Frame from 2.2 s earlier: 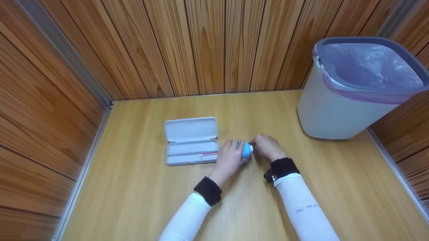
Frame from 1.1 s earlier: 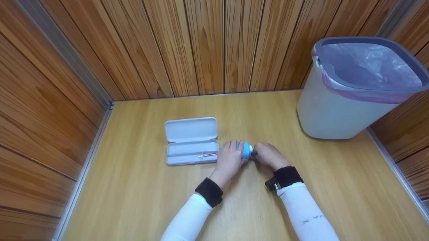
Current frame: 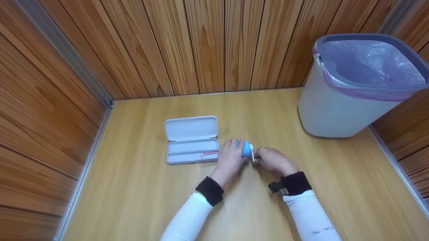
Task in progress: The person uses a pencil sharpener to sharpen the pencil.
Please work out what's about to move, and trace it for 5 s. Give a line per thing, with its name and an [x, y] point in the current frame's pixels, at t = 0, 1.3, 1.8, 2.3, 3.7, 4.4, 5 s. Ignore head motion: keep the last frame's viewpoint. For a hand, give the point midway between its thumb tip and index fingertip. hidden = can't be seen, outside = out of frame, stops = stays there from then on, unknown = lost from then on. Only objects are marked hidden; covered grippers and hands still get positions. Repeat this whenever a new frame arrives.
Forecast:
right hand: [258, 162] [259, 155] [259, 148] [257, 141] [255, 140] [258, 148] [257, 157]

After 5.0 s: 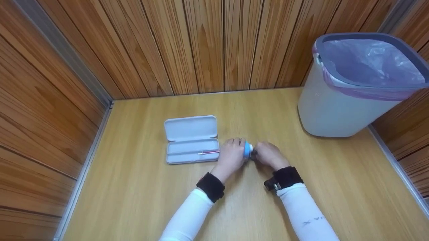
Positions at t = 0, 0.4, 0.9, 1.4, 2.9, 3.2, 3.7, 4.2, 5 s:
blue hand-crank pencil sharpener: [245, 151] [245, 150] [245, 150] [245, 150] [245, 150] [245, 150] [245, 150] [245, 150] [235, 151]
left hand: [248, 149] [248, 148] [247, 147] [247, 146] [249, 149] [248, 149] [248, 149] [248, 147] [229, 153]
right hand: [257, 157] [256, 162] [258, 159] [257, 145] [254, 144] [255, 153] [256, 158] [256, 144] [231, 146]

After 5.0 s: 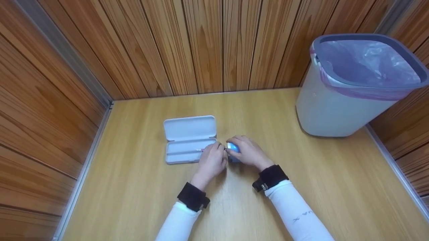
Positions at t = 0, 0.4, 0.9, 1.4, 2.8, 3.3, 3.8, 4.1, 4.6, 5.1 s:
red striped pencil: [216, 149] [216, 148] [216, 147] [216, 149] [210, 153] [193, 148] [176, 143] [183, 135] [189, 131] [189, 142]

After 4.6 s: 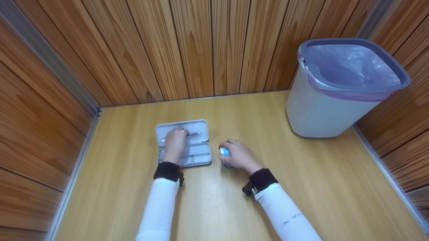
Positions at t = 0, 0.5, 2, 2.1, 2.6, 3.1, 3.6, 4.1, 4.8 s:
red striped pencil: [181, 137] [181, 148] stops
dark pencil: hidden hidden hidden hidden [183, 153] [184, 146] [193, 155] [196, 157] [201, 157]
left hand: [189, 136] [190, 147] [194, 149] [193, 149] [191, 150] [195, 144] [204, 153] [208, 156] [213, 158]

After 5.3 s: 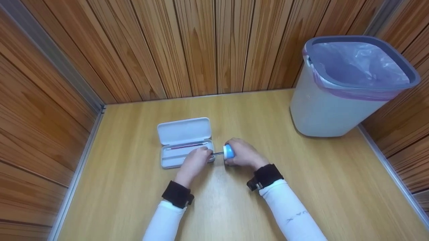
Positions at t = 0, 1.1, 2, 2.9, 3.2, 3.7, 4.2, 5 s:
dark pencil: [204, 155] [208, 154] [211, 154] stops
left hand: [215, 156] [218, 155] [221, 155] [222, 154] [226, 147] [241, 154] stops
right hand: [228, 155] [228, 155] [229, 156] [229, 150] [242, 151] [252, 163] [254, 163] [253, 156]

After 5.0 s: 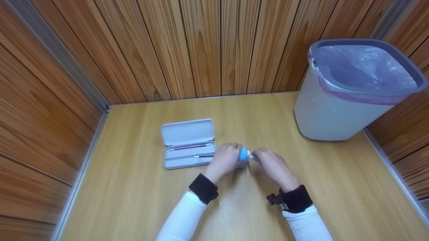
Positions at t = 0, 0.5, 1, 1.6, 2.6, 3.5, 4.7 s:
right hand: [256, 158] [256, 152] [254, 145] [253, 142] [253, 152] [255, 158] [254, 167]

